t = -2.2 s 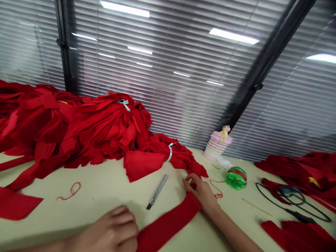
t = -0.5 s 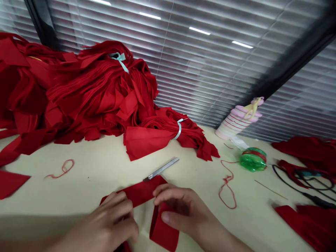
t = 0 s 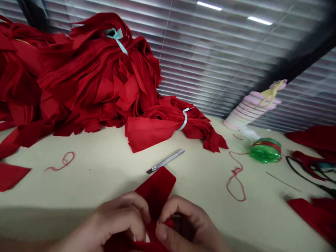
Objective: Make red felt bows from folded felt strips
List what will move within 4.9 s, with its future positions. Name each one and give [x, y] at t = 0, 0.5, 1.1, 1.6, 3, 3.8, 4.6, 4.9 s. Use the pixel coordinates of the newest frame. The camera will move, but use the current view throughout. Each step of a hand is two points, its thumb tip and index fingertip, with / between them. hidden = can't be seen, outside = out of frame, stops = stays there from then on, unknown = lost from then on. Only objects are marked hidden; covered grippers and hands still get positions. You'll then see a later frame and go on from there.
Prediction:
red felt strip: [152, 206] [149, 210] [142, 208] [144, 208] [147, 232] [148, 221] stops
left hand: [140, 251]/[137, 248] [136, 240]/[135, 243] [138, 232]/[143, 227] [140, 231]/[138, 241] [138, 234]/[152, 233] outside/[146, 236] [143, 248]/[144, 233] [142, 251]/[145, 237]
right hand: [152, 236]/[160, 231] [157, 229]/[151, 228] [157, 250]/[162, 245] [157, 239]/[160, 238] [161, 230]/[168, 232] [159, 231]/[171, 235] [157, 246]/[168, 242] [157, 250]/[173, 251]

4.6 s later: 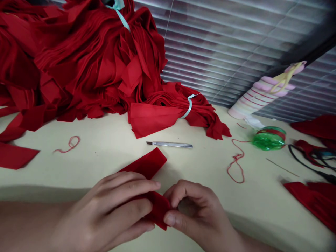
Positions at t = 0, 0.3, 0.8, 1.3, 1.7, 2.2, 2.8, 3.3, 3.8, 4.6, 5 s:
left hand: [150, 216]/[150, 205] [148, 219]/[150, 208] [152, 220]/[155, 208] [147, 215]/[154, 207] [148, 216]/[153, 208] [149, 218]/[156, 209] [149, 213]/[157, 209] [154, 218]/[157, 211] [150, 217]/[152, 210] [151, 216]/[153, 206] [151, 220]/[154, 207]
right hand: [161, 216]/[172, 213] [161, 219]/[176, 220] [161, 215]/[177, 217] [163, 213]/[180, 215] [162, 210]/[179, 214] [160, 213]/[175, 214] [158, 218]/[172, 220] [158, 214]/[171, 219] [159, 218]/[166, 219] [158, 226]/[163, 220] [156, 231]/[162, 221]

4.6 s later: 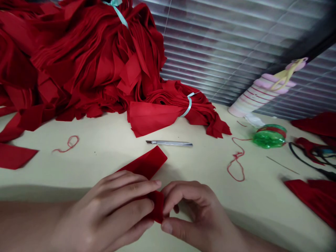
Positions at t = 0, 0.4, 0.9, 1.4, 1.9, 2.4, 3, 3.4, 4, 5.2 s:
left hand: [151, 216]/[153, 205] [151, 219]/[153, 206] [152, 216]/[154, 205] [150, 214]/[154, 206] [149, 214]/[154, 208] [149, 215]/[155, 210] [144, 210]/[153, 215] [142, 211]/[153, 219] [141, 210]/[157, 213] [141, 214]/[156, 215]
right hand: [158, 225]/[163, 219] [156, 230]/[162, 220] [157, 227]/[162, 219] [160, 213]/[164, 213] [160, 209]/[168, 207] [161, 207]/[170, 210] [163, 204]/[167, 203] [162, 203]/[167, 208] [161, 206]/[166, 211] [162, 208]/[165, 212]

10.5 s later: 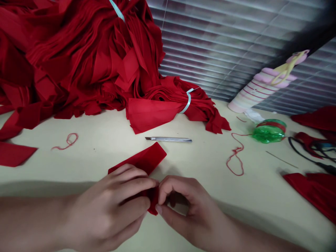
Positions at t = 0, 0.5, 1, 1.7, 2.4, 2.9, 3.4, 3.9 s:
left hand: [142, 205]/[154, 210] [143, 206]/[154, 208] [143, 208]/[151, 213] [143, 207]/[152, 210] [144, 207]/[152, 211] [145, 206]/[151, 211] [145, 207]/[149, 213] [145, 209]/[148, 215]

